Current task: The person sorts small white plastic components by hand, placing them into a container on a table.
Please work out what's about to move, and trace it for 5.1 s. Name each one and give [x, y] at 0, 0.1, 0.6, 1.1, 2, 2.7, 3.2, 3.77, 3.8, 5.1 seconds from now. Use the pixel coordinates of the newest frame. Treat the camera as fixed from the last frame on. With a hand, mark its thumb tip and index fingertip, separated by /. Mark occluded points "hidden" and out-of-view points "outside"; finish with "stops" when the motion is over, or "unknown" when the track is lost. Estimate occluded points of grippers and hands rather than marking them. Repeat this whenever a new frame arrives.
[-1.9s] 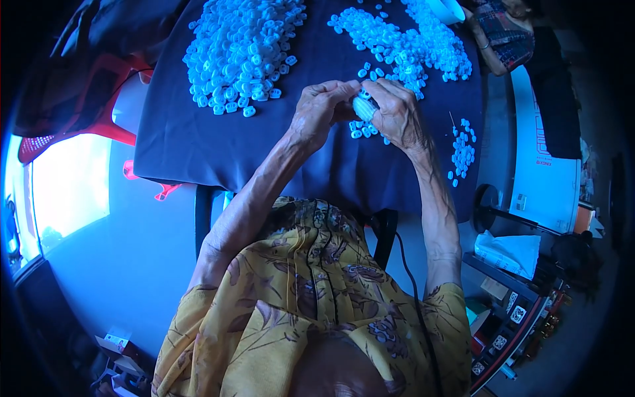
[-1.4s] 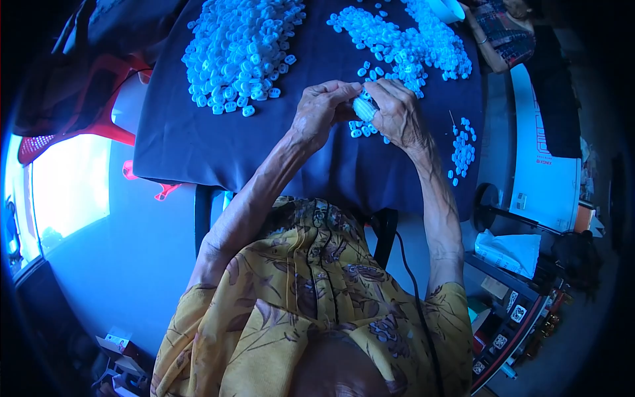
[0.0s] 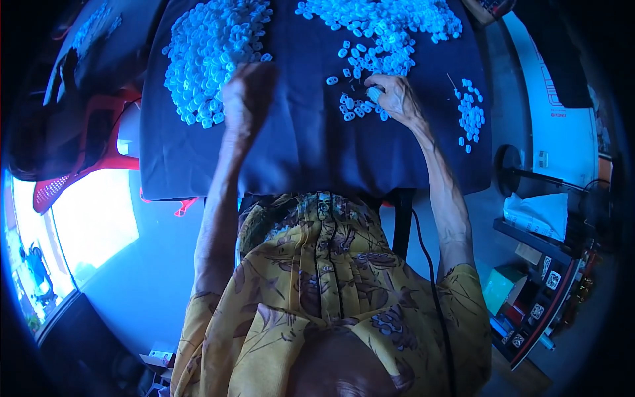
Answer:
left hand: [273, 75]/[272, 70] [308, 84]/[309, 79] [347, 85]/[350, 82] [351, 80]/[348, 79] [346, 73]/[349, 77] [335, 80]/[331, 77] [338, 75]/[338, 68] [349, 71]/[351, 68] [350, 72]/[351, 69] [356, 75]/[357, 72]
right hand: [373, 90]/[369, 83] [374, 91]/[369, 83] [383, 96]/[377, 88] [371, 84]/[362, 76] [364, 78]/[359, 74] [372, 79]/[365, 72] [381, 84]/[374, 79] [389, 80]/[377, 68] [391, 80]/[376, 67] [380, 77]/[373, 67]

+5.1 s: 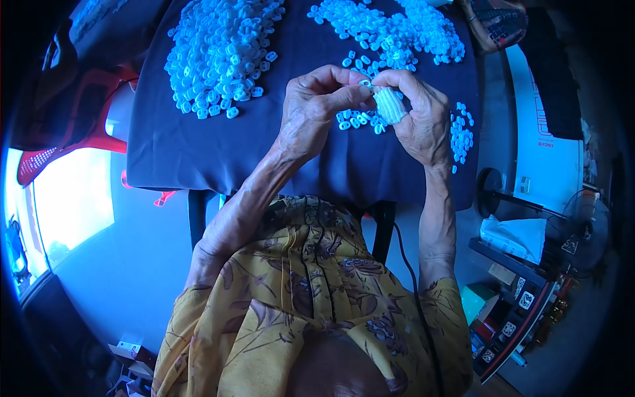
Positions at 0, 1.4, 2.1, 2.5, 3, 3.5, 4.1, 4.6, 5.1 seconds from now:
small white plastic wheel: [364, 83] [352, 79] [350, 77] [347, 75] [320, 65] [315, 67] [318, 70] [317, 67] [342, 72]
white oval plastic housing: hidden hidden hidden hidden hidden hidden [338, 62] [344, 63] [356, 77]
tiny metal pin: [369, 85] [357, 80] hidden hidden [319, 60] [316, 62] [319, 66] [319, 63] hidden
left hand: [364, 88]/[365, 84] [348, 82]/[351, 82] [347, 84]/[349, 76] [341, 76]/[343, 77] [316, 64]/[317, 65] [312, 66]/[314, 68] [312, 68]/[315, 72] [313, 67]/[314, 69] [342, 74]/[344, 72]
right hand: [386, 93]/[382, 82] [372, 90]/[367, 83] [358, 83]/[361, 76] [368, 79]/[360, 74] [380, 81]/[375, 74] [362, 82]/[356, 72] [344, 64]/[346, 61] [349, 70]/[348, 69] [365, 86]/[366, 74]

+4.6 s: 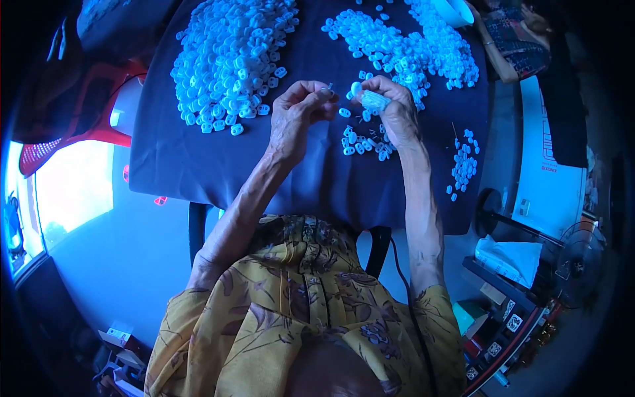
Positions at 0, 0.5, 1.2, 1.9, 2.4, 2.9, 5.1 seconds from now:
small white plastic wheel: [328, 90] [353, 105] [356, 104] [360, 110] [356, 108] [355, 107] hidden
white oval plastic housing: [356, 88] [367, 109] [371, 99] [385, 99] [374, 96] [371, 98] [362, 104]
left hand: [324, 91]/[325, 92] [353, 108]/[355, 105] [353, 106]/[356, 106] [357, 113]/[361, 110] [357, 110]/[362, 110] stops
right hand: [360, 96]/[359, 95] [375, 120]/[377, 107] [379, 106]/[374, 87] [393, 110]/[386, 92] [386, 106]/[379, 87] [383, 107]/[377, 88] [369, 115]/[368, 97]

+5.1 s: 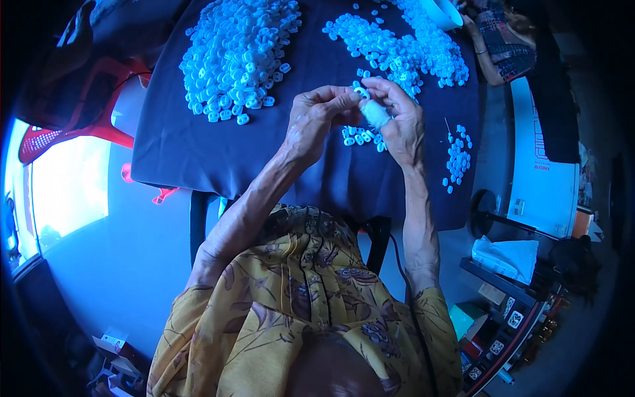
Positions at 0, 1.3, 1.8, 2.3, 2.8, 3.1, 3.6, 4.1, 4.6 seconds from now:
white oval plastic housing: [362, 92] [369, 103] [372, 106] [372, 107] [370, 109] [369, 109] hidden hidden hidden
left hand: [356, 94]/[358, 98] [358, 93]/[361, 104] [362, 97]/[364, 108] [362, 100]/[366, 107] [361, 102]/[365, 107] [358, 101]/[363, 105] [239, 52]/[240, 52] [324, 82]/[324, 80] [332, 100]/[337, 91]
right hand: [369, 103]/[367, 87] [373, 117]/[373, 93] [370, 116]/[372, 95] [374, 118]/[375, 97] [370, 116]/[371, 102] [368, 114]/[369, 102] [377, 116]/[377, 107] [386, 115]/[380, 108] [397, 136]/[391, 124]

